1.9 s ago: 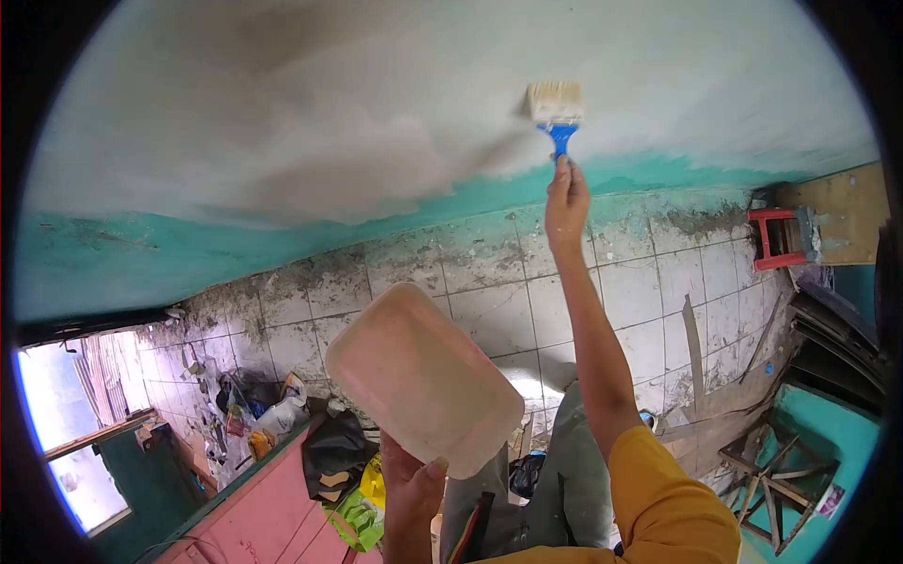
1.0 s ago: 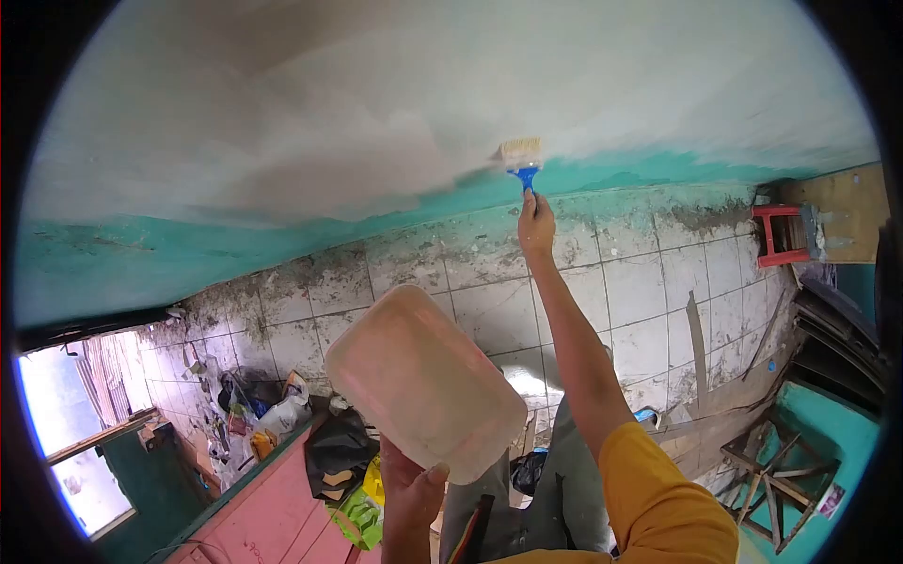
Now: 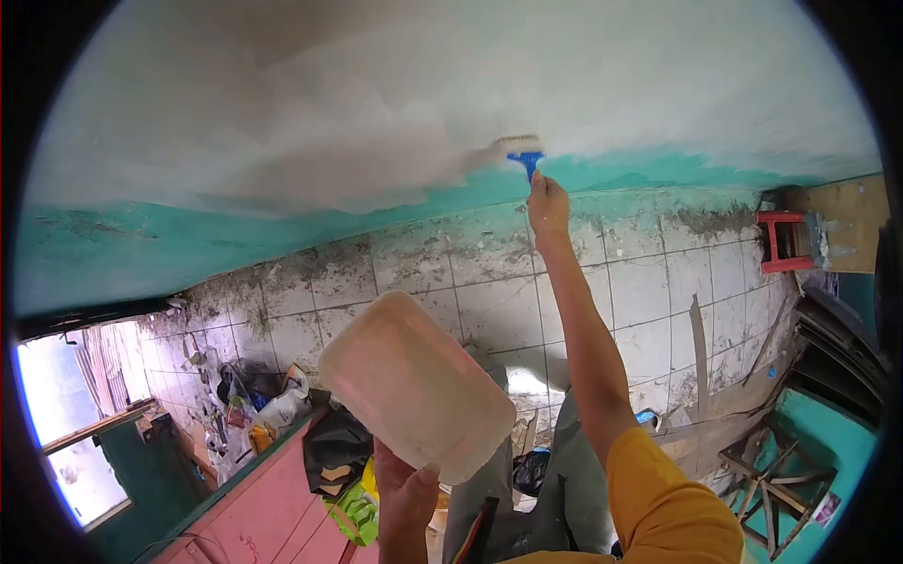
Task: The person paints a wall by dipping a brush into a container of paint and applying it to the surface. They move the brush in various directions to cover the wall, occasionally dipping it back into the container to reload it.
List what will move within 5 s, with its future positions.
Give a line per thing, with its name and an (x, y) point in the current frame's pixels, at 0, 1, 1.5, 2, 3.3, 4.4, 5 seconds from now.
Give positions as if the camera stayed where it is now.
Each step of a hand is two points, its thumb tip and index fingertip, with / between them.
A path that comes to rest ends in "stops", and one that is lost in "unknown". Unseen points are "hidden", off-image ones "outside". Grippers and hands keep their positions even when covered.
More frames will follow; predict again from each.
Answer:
blue-handled paintbrush: (526, 158) (573, 122) (518, 183) (544, 146) hidden hidden hidden
pink plastic paint container: (416, 386) (439, 386) (456, 387) (468, 381) (845, 393) hidden hidden
left hand: (434, 470)/(399, 405) (461, 470)/(419, 404) (480, 465)/(437, 405) (487, 464)/(457, 407) (819, 483)/(808, 410) unknown
right hand: (536, 174)/(529, 183) (570, 162)/(558, 157) (525, 195)/(522, 203) (549, 178)/(542, 174) unknown

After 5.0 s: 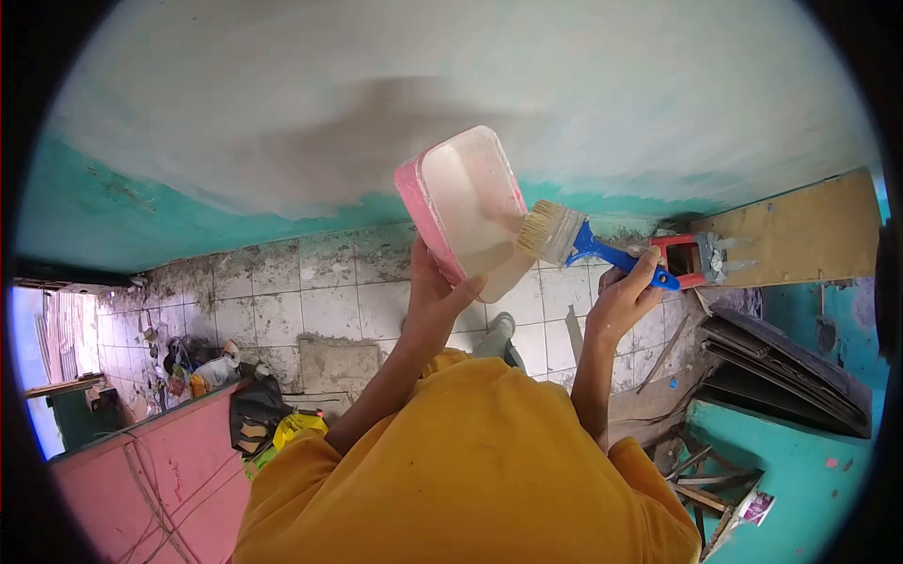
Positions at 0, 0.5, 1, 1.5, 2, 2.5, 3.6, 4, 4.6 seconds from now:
blue-handled paintbrush: (588, 245) (579, 201) (507, 173) (474, 189) (496, 125) (472, 159) (484, 132) (474, 161) (487, 179)
pink plastic paint container: (467, 211) (484, 233) (409, 242) (385, 262) (384, 278) (377, 281) (379, 280) (377, 280) (389, 275)
left hand: (478, 279)/(443, 223) (507, 283)/(467, 251) (426, 281)/(395, 257) (397, 297)/(370, 274) (398, 315)/(370, 291) (388, 317)/(364, 295) (390, 315)/(366, 295) (385, 315)/(367, 295) (399, 309)/(378, 290)
right hand: (654, 250)/(633, 258) (619, 211)/(602, 206) (508, 198)/(503, 194) (478, 197)/(475, 202) (495, 146)/(490, 142) (476, 174)/(473, 177) (482, 152)/(477, 148) (478, 175)/(475, 178) (491, 191)/(486, 193)

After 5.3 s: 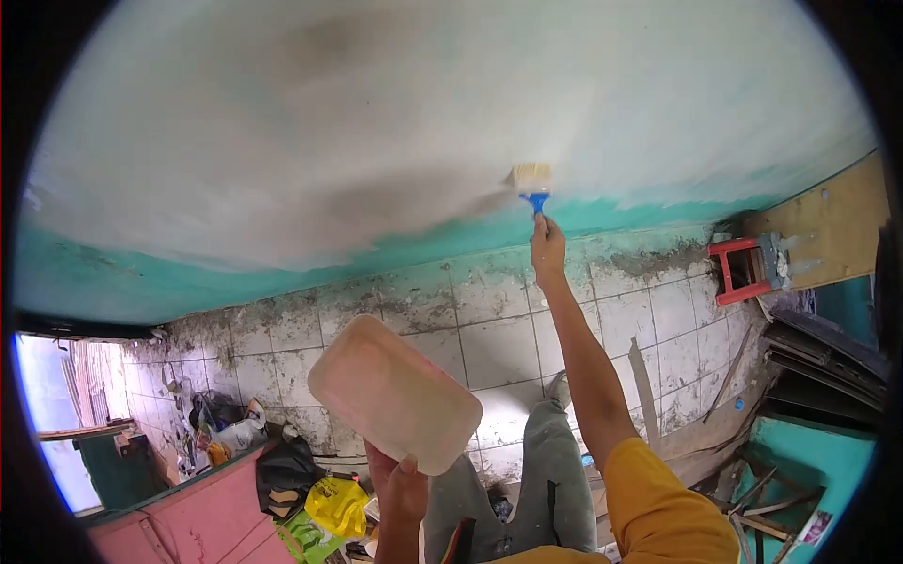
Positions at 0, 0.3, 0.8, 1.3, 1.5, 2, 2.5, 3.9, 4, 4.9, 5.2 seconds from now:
blue-handled paintbrush: (536, 199) (556, 138) (520, 222) (506, 156) (485, 204) (498, 161) (504, 239) (794, 396) (797, 386) (834, 225) (811, 193)
pink plastic paint container: (395, 395) (395, 396) (386, 404) (374, 398) (362, 398) (342, 388) (370, 369) (679, 385) (685, 376) (754, 263) (758, 270)
left hand: (411, 458)/(384, 412) (409, 458)/(385, 412) (403, 464)/(378, 423) (384, 458)/(365, 417) (373, 455)/(349, 414) (345, 445)/(333, 405) (382, 435)/(358, 388) (719, 485)/(615, 416) (726, 476)/(621, 414) (793, 334)/(722, 308) (798, 335)/(725, 308)
right hand: (540, 215)/(535, 215) (567, 164)/(556, 164) (525, 232)/(522, 234) (511, 187)/(499, 182) (483, 226)/(480, 223) (493, 197)/(483, 195) (512, 259)/(505, 257) (827, 357)/(808, 375) (829, 341)/(813, 359) (849, 183)/(837, 202) (832, 166)/(819, 179)

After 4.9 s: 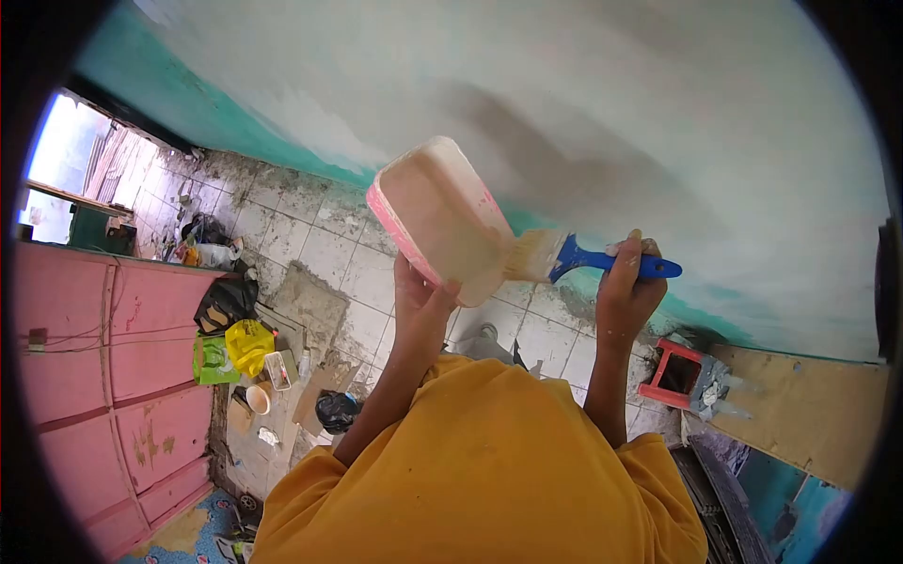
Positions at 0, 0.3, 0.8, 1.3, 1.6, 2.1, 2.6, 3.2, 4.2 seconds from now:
blue-handled paintbrush: (583, 258) (598, 239) (528, 205) (498, 171) (492, 184) (499, 172) (486, 142) (481, 194) (478, 161)
pink plastic paint container: (442, 220) (450, 229) (379, 223) (337, 221) (335, 226) (339, 240) (335, 251) (323, 260) (324, 262)
left hand: (458, 280)/(423, 238) (465, 286)/(431, 244) (381, 272)/(364, 237) (324, 258)/(323, 231) (321, 258)/(324, 236) (328, 271)/(328, 250) (322, 281)/(324, 262) (313, 287)/(313, 269) (315, 291)/(314, 271)
right hand: (633, 237)/(614, 251) (650, 232)/(629, 238) (521, 235)/(517, 225) (493, 186)/(486, 185) (490, 195)/(483, 200) (490, 190)/(487, 189) (479, 159)/(474, 162) (479, 202)/(474, 210) (474, 177)/(467, 181)

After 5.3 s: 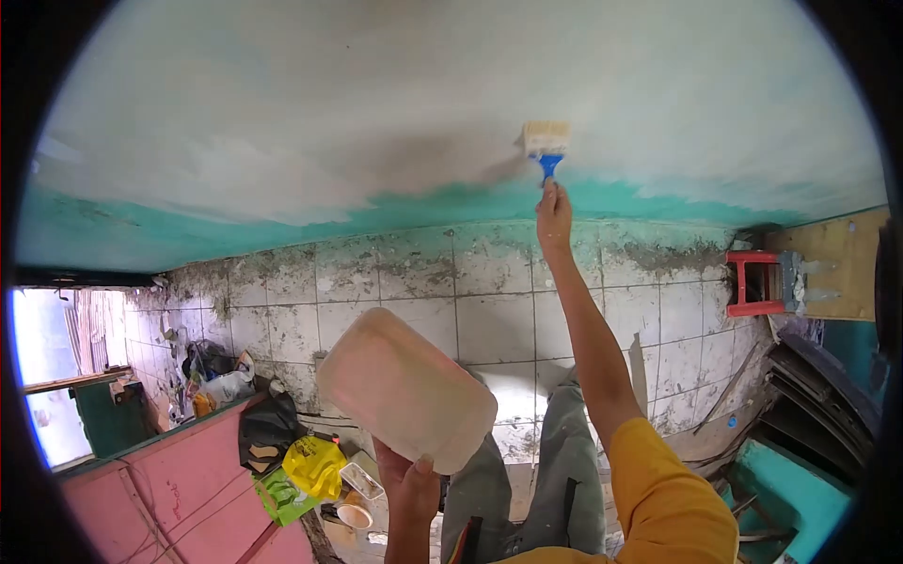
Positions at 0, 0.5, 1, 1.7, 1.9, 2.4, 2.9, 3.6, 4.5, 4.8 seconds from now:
blue-handled paintbrush: (547, 161) (578, 132) (556, 197) (573, 172) (562, 196) (616, 130) (569, 175) (560, 200) (875, 362) hidden
pink plastic paint container: (405, 389) (417, 389) (428, 390) (443, 386) (447, 384) (453, 375) (436, 378) (467, 375) (794, 329) (839, 288)
left hand: (431, 460)/(387, 407) (440, 462)/(397, 404) (454, 458)/(409, 406) (471, 455)/(422, 404) (475, 453)/(429, 404) (481, 446)/(432, 396) (460, 451)/(415, 398) (494, 448)/(448, 396) (800, 410)/(761, 353) (846, 376)/(807, 301)
right hand: (553, 183)/(542, 183) (588, 158)/(568, 166) (562, 207)/(553, 214) (577, 192)/(566, 196) (567, 207)/(556, 219) (619, 161)/(600, 159) (575, 188)/(563, 196) (563, 213)/(554, 218) unknown

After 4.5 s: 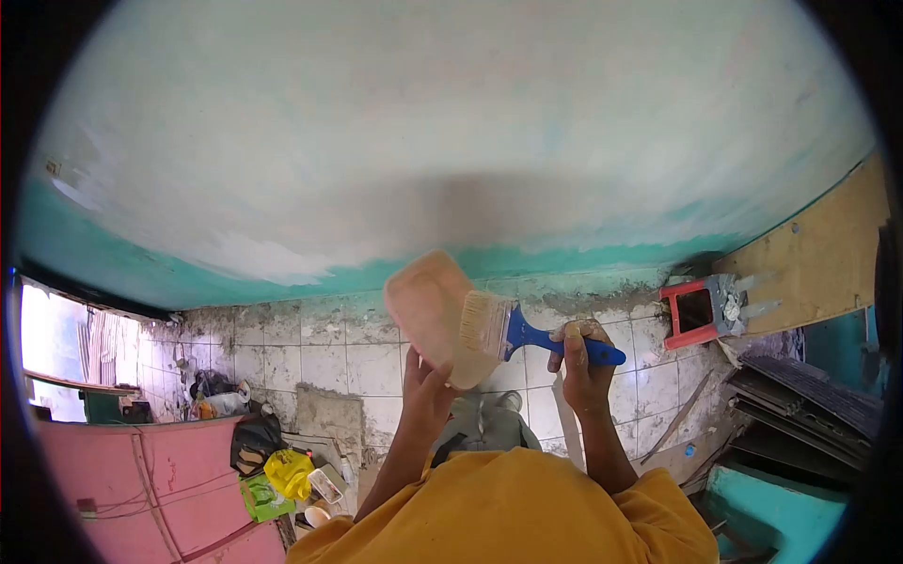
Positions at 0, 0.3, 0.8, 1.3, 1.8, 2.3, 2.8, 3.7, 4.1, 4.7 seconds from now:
blue-handled paintbrush: (531, 334) (513, 312) (520, 281) (599, 253) (664, 225) (680, 217) (694, 136) (683, 82) (636, 147) (608, 196)
pink plastic paint container: (442, 319) (447, 288) (443, 249) (500, 228) (560, 233) (570, 246) (559, 247) (500, 222) stops
left hand: (448, 366)/(431, 334) (449, 338)/(431, 300) (451, 307)/(434, 265) (520, 286)/(484, 246) (579, 281)/(534, 248) (589, 294)/(548, 265) (573, 295)/(537, 266) (499, 266)/(474, 236) stops
right hand: (568, 332)/(559, 339) (538, 309)/(538, 313) (549, 268)/(547, 277) (632, 231)/(621, 248) (700, 205)/(686, 220) (713, 212)/(698, 222) (720, 166)/(707, 154) (712, 118)/(698, 103) (660, 156)/(648, 152) (631, 210)/(620, 203)

